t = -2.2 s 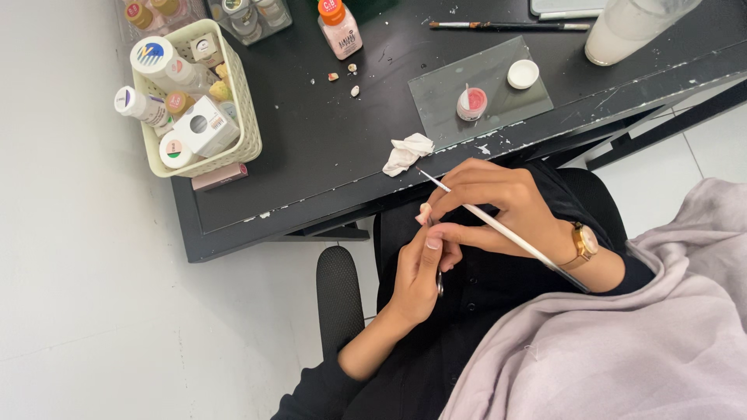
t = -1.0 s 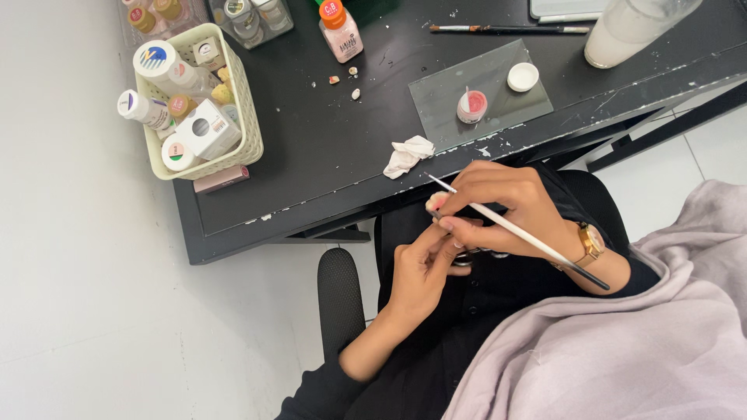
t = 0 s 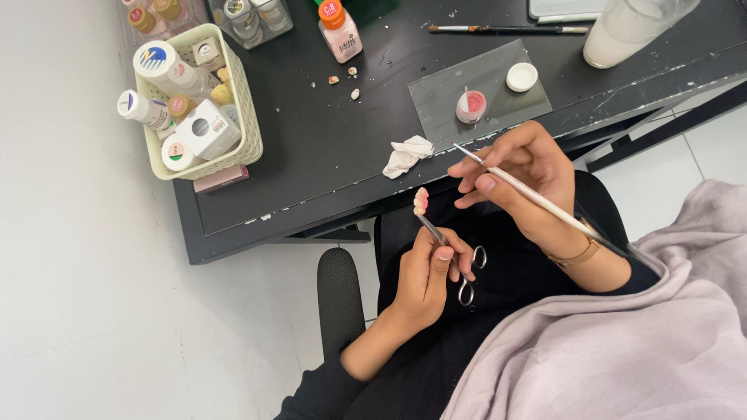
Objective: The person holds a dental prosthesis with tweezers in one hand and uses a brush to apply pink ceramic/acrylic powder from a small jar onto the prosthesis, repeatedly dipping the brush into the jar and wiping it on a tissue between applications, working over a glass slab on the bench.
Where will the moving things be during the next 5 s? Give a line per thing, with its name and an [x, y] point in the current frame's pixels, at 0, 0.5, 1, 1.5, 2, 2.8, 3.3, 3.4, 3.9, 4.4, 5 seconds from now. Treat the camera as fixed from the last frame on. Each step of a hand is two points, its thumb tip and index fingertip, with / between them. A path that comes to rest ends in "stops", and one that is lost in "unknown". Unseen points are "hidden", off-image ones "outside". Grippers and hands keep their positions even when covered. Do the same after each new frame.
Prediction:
white-handled fine brush: [537, 198] [519, 162] [511, 161] [488, 172] [481, 175] [481, 174] [480, 177] [480, 176] [583, 109] [577, 116] [583, 109]
dental prosthesis with pink gums: [420, 201] [424, 213] [435, 220] [430, 223] stops
left hand: [446, 248]/[459, 249] [456, 253]/[464, 249] [461, 254]/[468, 247] [460, 257]/[471, 254] stops
right hand: [484, 176]/[495, 161] [480, 186]/[487, 171] [479, 184]/[488, 168] [465, 187]/[468, 183] [462, 188]/[463, 186] [460, 191]/[461, 188] [461, 197]/[463, 193] [462, 195]/[464, 192] [509, 119]/[532, 111] [495, 106]/[514, 105] [496, 101]/[522, 100]

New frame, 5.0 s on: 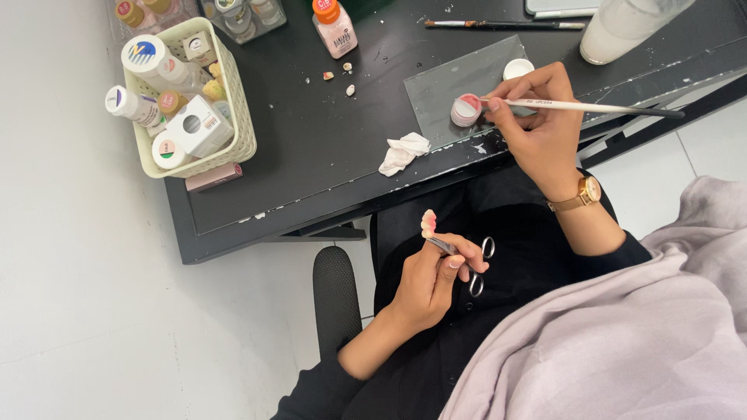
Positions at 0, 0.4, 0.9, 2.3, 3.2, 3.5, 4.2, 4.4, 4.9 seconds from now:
white-handled fine brush: [579, 106] [580, 107] [584, 99] [598, 81] [544, 235] [546, 236] [521, 202] stops
right hand: [492, 98]/[519, 97] [497, 99]/[522, 96] [499, 99]/[534, 89] [512, 94]/[549, 85] [473, 232]/[504, 217] [472, 233]/[503, 221] [460, 218]/[490, 197] stops

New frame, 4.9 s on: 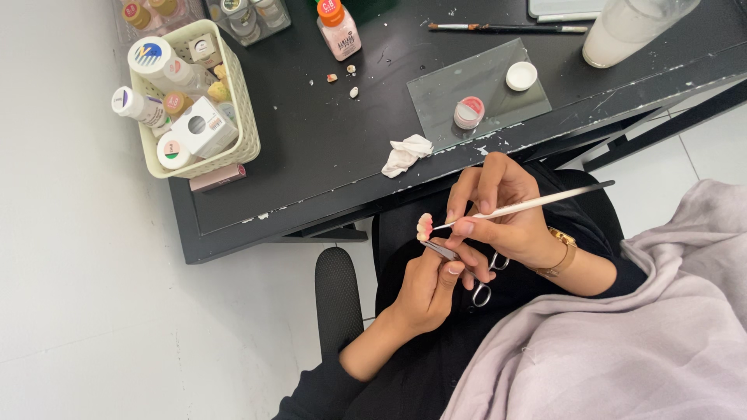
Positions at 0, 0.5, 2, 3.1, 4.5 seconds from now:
white-handled fine brush: [524, 205] [523, 207] [537, 226] [592, 85] [597, 87]
left hand: [458, 262]/[472, 260] [456, 262]/[471, 260] [458, 262]/[472, 245] [458, 260]/[469, 256] [455, 260]/[469, 257]
right hand: [461, 222]/[490, 204] [461, 224]/[489, 204] [464, 235]/[495, 219] [503, 99]/[527, 87] [507, 97]/[533, 94]

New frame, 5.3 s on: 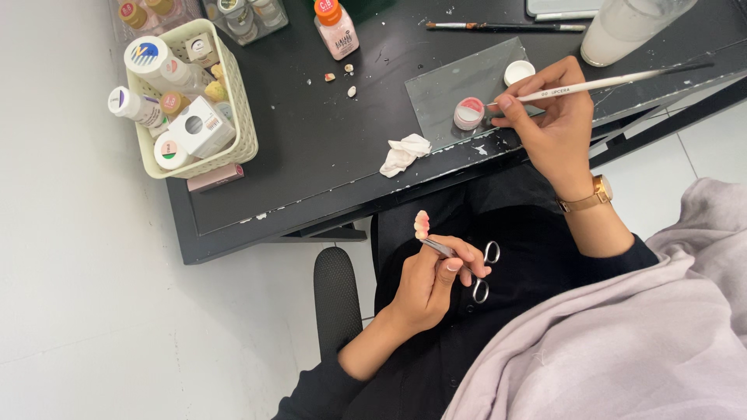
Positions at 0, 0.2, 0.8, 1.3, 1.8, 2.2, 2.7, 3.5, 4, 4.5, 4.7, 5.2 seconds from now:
white-handled fine brush: [598, 84] [604, 77] [596, 78] [600, 78] [593, 75] [591, 77] [582, 86] [577, 87] [557, 58] [556, 57] [557, 57] [566, 55]
small jar of pink paste: [468, 113] [468, 113] [468, 113] [468, 113] [468, 113] [468, 113] [458, 119] [451, 123] stops
right hand: [505, 97]/[531, 93] [510, 93]/[539, 84] [504, 94]/[531, 89] [507, 93]/[535, 82] [499, 92]/[524, 82] [501, 95]/[525, 85] [494, 102]/[520, 98] [485, 102]/[519, 92] [473, 104]/[492, 59] [471, 103]/[489, 55] [473, 103]/[493, 55] [481, 96]/[507, 62]

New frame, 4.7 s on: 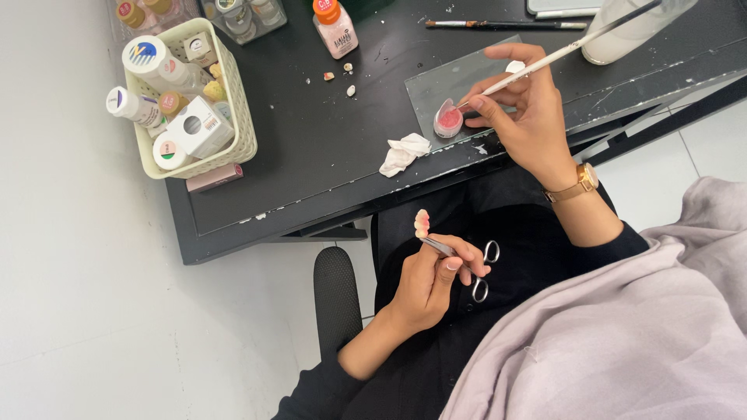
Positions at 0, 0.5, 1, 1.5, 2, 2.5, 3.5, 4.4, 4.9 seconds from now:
white-handled fine brush: [558, 55] [567, 53] [573, 69] [573, 169] [571, 191] [576, 197] [570, 192] [576, 82] [561, 64]
right hand: [473, 102]/[494, 54] [481, 95]/[507, 60] [484, 94]/[518, 75] [477, 192]/[515, 166] [467, 209]/[502, 183] [465, 214]/[501, 188] [466, 219]/[499, 192] [483, 104]/[522, 83] [478, 100]/[515, 76]

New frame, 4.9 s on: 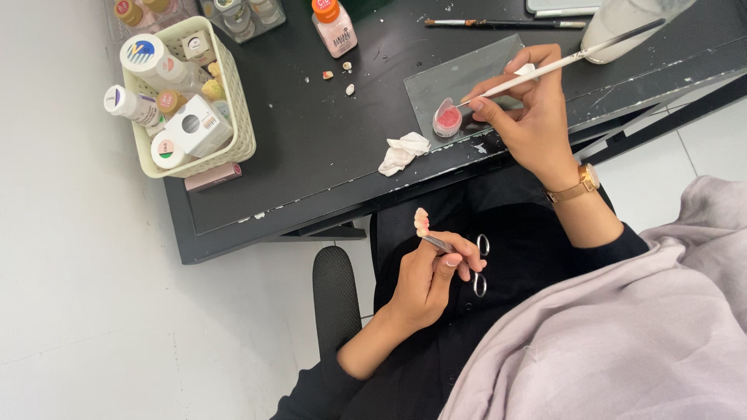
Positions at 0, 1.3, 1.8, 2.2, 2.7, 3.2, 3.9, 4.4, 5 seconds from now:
right hand: [477, 99]/[514, 75] [481, 95]/[518, 76] [479, 100]/[513, 79] [481, 98]/[519, 79] [482, 96]/[504, 74] [479, 98]/[501, 79] [481, 101]/[498, 86] [483, 102]/[499, 87] [485, 98]/[501, 81]

